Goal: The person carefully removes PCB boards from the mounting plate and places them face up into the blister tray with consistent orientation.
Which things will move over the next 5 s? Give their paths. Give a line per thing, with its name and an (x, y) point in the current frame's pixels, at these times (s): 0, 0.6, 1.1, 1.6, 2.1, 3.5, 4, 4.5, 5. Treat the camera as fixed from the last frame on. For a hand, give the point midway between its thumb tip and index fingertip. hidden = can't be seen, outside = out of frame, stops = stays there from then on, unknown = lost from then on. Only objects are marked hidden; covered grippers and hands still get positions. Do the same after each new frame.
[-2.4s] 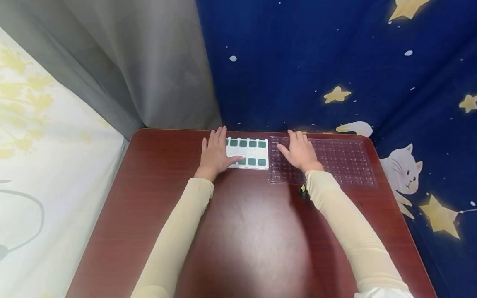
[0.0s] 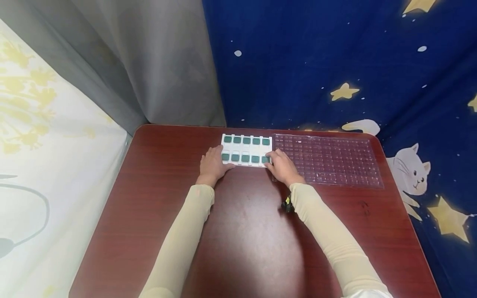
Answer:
small green square PCB: (265, 160) (274, 157) (282, 158) (280, 164) (280, 164) (280, 158) hidden hidden hidden
right hand: (262, 159) (270, 157) (278, 159) (276, 164) (276, 163) (275, 157) (263, 156) (253, 159) (251, 159)

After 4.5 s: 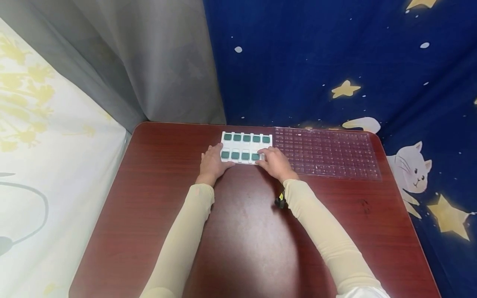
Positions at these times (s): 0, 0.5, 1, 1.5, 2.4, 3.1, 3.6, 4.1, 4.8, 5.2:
small green square PCB: (256, 156) (255, 157) (256, 157) (258, 155) (279, 154) (279, 163) stops
right hand: (253, 157) (251, 157) (251, 157) (254, 156) (275, 155) (274, 164) (275, 165) (275, 165) (274, 162) (269, 155)

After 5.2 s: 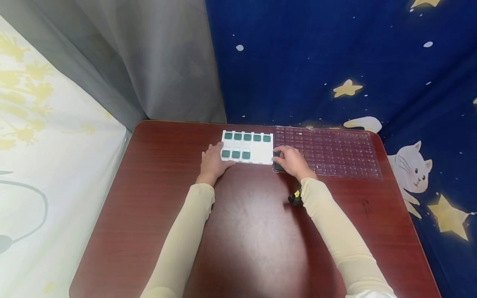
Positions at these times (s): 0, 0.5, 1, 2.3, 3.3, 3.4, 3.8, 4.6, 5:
small green square PCB: (267, 138) (267, 138) (267, 138) (267, 138) (280, 145) (281, 148) (283, 153) (290, 164) (290, 166)
right hand: (269, 154) (267, 143) (265, 138) (264, 138) (278, 146) (279, 148) (281, 154) (288, 165) (288, 166)

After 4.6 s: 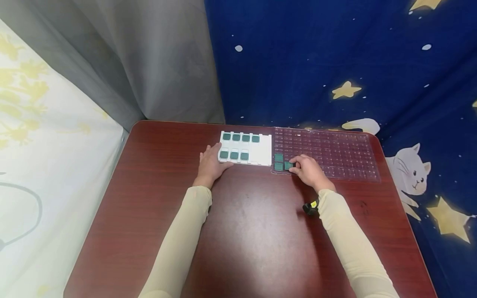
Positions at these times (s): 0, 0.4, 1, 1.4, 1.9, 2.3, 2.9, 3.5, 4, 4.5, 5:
right hand: (286, 166) (286, 167) (287, 167) (286, 167) (282, 161) (272, 150) (254, 137) stops

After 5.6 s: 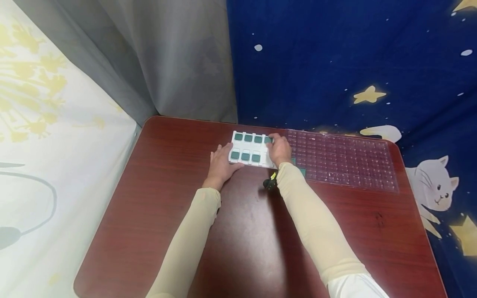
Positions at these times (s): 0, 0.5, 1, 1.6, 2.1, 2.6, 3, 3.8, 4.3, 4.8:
small green square PCB: (268, 140) (268, 141) (268, 141) (274, 141) (284, 145) (294, 149) (298, 153) (303, 161) stops
right hand: (265, 139) (264, 139) (263, 140) (270, 141) (280, 144) (289, 149) (295, 152) (299, 160) stops

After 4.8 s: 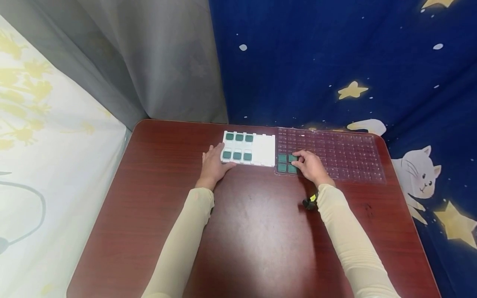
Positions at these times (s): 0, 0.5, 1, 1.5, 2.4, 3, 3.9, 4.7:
right hand: (289, 158) (289, 158) (289, 157) (289, 157) (280, 147) (260, 145) (245, 151) (243, 156)

